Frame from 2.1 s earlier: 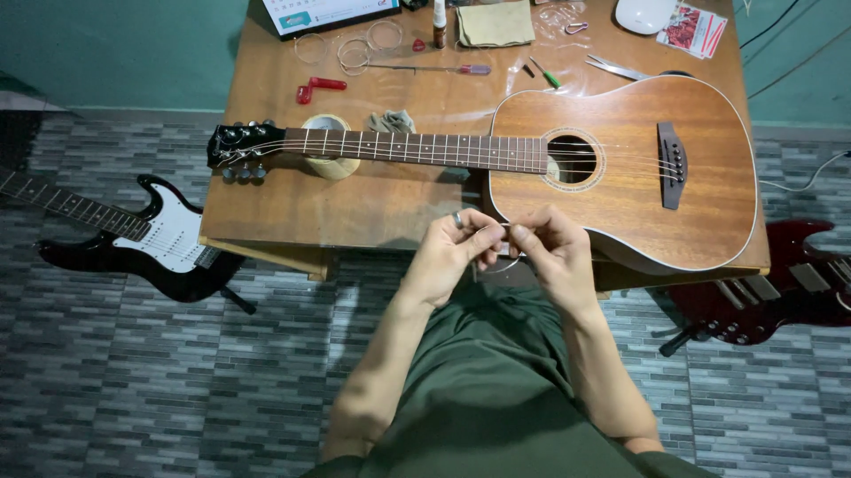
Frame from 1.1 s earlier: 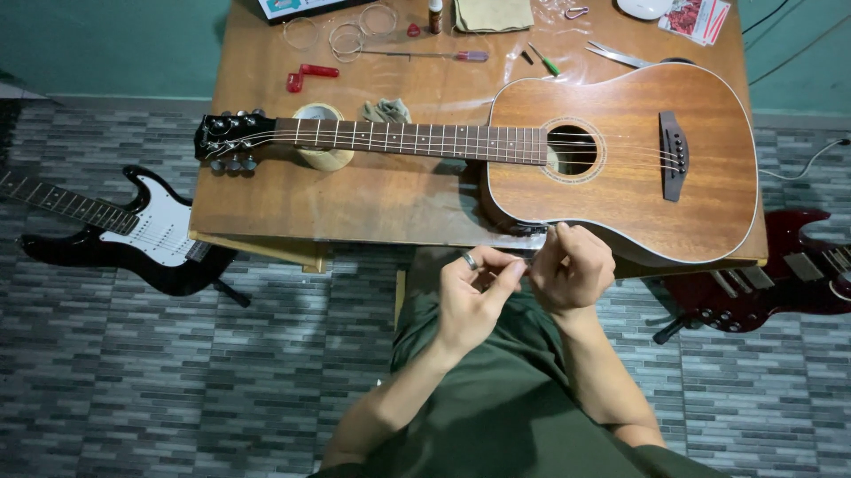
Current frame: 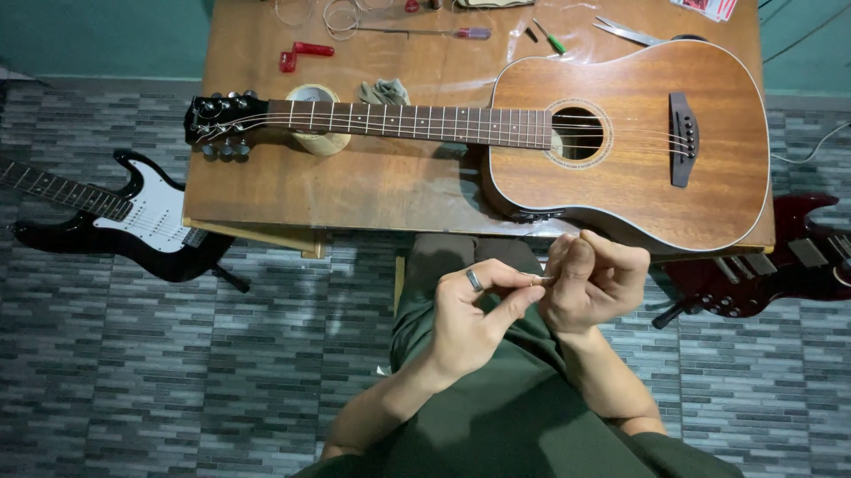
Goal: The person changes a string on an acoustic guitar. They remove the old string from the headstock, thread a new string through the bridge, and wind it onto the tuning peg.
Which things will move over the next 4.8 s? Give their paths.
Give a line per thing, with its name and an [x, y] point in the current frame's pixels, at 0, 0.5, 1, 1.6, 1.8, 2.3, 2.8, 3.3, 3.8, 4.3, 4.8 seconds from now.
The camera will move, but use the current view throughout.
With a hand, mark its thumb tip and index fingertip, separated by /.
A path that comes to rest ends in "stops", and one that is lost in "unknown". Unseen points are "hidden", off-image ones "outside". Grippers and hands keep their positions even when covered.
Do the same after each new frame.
coiled guitar string: [547, 276] [559, 285] [554, 279] [515, 265] [514, 263] [510, 264] [521, 259] [521, 238] [510, 236] [504, 253] [501, 244]
left hand: [542, 290]/[537, 285] [542, 308]/[544, 312] [541, 306]/[533, 292] [476, 242]/[483, 218] [512, 276]/[491, 227] [485, 241]/[494, 235] [515, 265]/[521, 221] [496, 262]/[503, 211] [491, 218]/[499, 213] [486, 227]/[494, 221] [477, 230]/[471, 213]
right hand: [582, 238]/[587, 232] [608, 271]/[618, 264] [576, 227]/[574, 222] [537, 239]/[537, 229] [538, 242]/[544, 234] [529, 245]/[528, 236] [538, 237]/[539, 228] [546, 223]/[546, 215] [530, 228]/[530, 220] [521, 232]/[510, 227] [528, 220]/[521, 215]

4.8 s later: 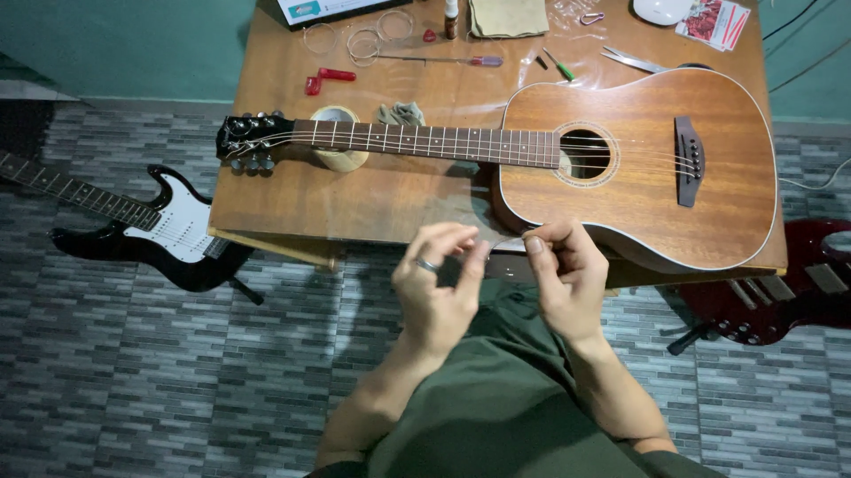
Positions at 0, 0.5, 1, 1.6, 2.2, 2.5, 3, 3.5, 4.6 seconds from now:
coiled guitar string: [508, 258] [516, 259] [505, 266] [519, 266] [521, 263] [519, 265] [521, 275] [524, 267] [513, 266]
left hand: [485, 241]/[479, 225] [505, 250]/[498, 241] [481, 247]/[484, 247] [518, 283]/[505, 249] [509, 280]/[505, 260] [502, 270]/[504, 260] [515, 310]/[515, 269] [521, 277]/[513, 246] [495, 253]/[496, 247]
right hand: [534, 235]/[528, 230] [544, 236]/[537, 230] [531, 238]/[520, 233] [547, 241]/[535, 237] [552, 246]/[540, 242] [541, 253]/[532, 253] [541, 262]/[531, 259] [551, 249]/[540, 246] [526, 254]/[520, 253]

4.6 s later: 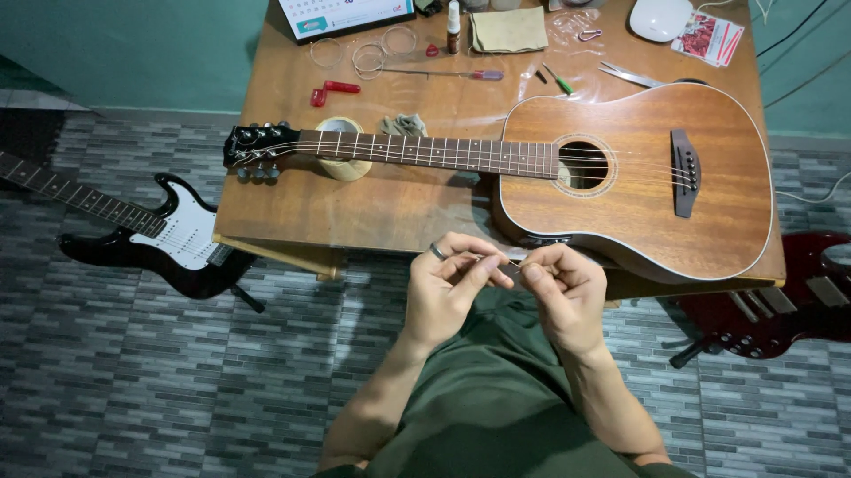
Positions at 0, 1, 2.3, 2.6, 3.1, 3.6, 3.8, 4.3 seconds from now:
left hand: [496, 259]/[497, 254] [508, 269]/[510, 255] [505, 273]/[508, 267] [519, 274]/[517, 267] [510, 268]/[516, 272] [497, 257]/[502, 261] [492, 253]/[497, 250] [497, 255]/[504, 251]
right hand: [527, 261]/[521, 260] [524, 256]/[523, 254] [527, 271]/[521, 275] [541, 258]/[533, 257] [540, 259]/[537, 256] [510, 251]/[503, 263] stops

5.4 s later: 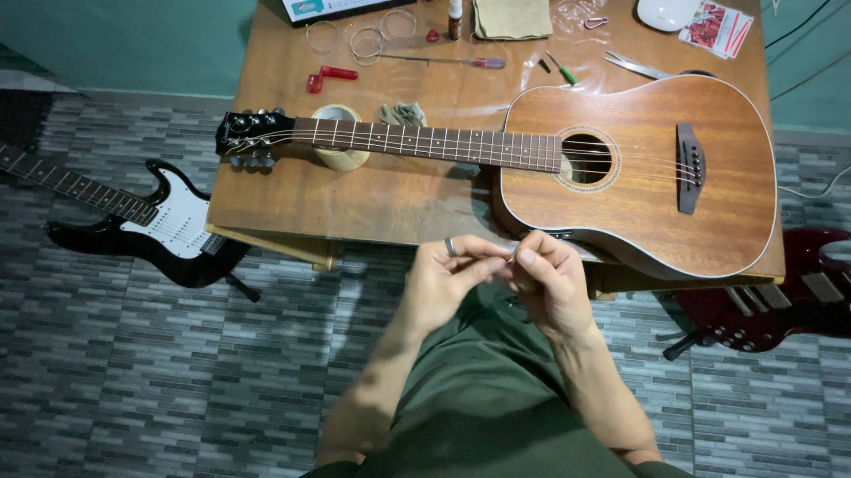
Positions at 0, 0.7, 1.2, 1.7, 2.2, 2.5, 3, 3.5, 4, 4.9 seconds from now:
right hand: [521, 252]/[515, 263] [516, 251]/[508, 243] [525, 255]/[519, 249] [521, 253]/[514, 253] [525, 254]/[518, 250] [519, 256]/[512, 253] [513, 266]/[506, 266] [523, 253]/[518, 249] stops

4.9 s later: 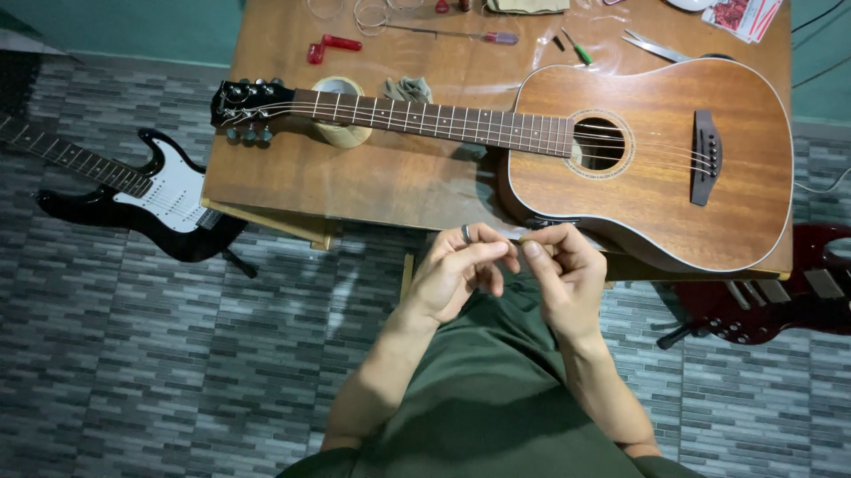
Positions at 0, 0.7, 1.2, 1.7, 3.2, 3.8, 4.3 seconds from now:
coiled guitar string: [516, 259] [528, 232] [505, 213] [482, 193] hidden hidden hidden
left hand: [503, 246]/[510, 248] [488, 235]/[514, 218] [476, 212]/[485, 209] [482, 201]/[486, 201] [458, 156]/[457, 161] stops
right hand: [529, 243]/[524, 238] [549, 200]/[543, 204] [542, 210]/[537, 194] [481, 232]/[489, 168] outside outside [652, 3]/[653, 3]

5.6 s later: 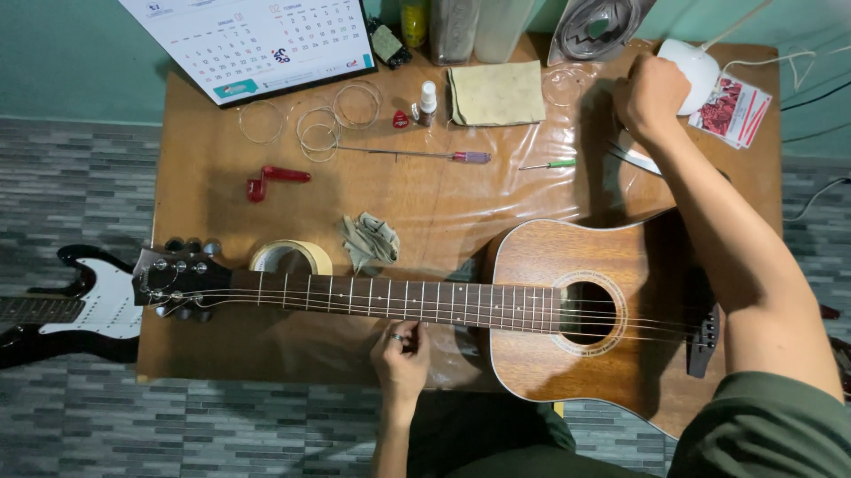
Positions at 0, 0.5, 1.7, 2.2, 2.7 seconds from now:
left hand: [423, 327]/[421, 327] [419, 335]/[416, 334] [363, 385]/[361, 370] [257, 374]/[267, 371] [224, 285]/[231, 277]
right hand: [627, 86]/[629, 81] [569, 145]/[582, 116] [598, 259]/[596, 241] [570, 163]/[591, 162] [780, 325]/[775, 306]

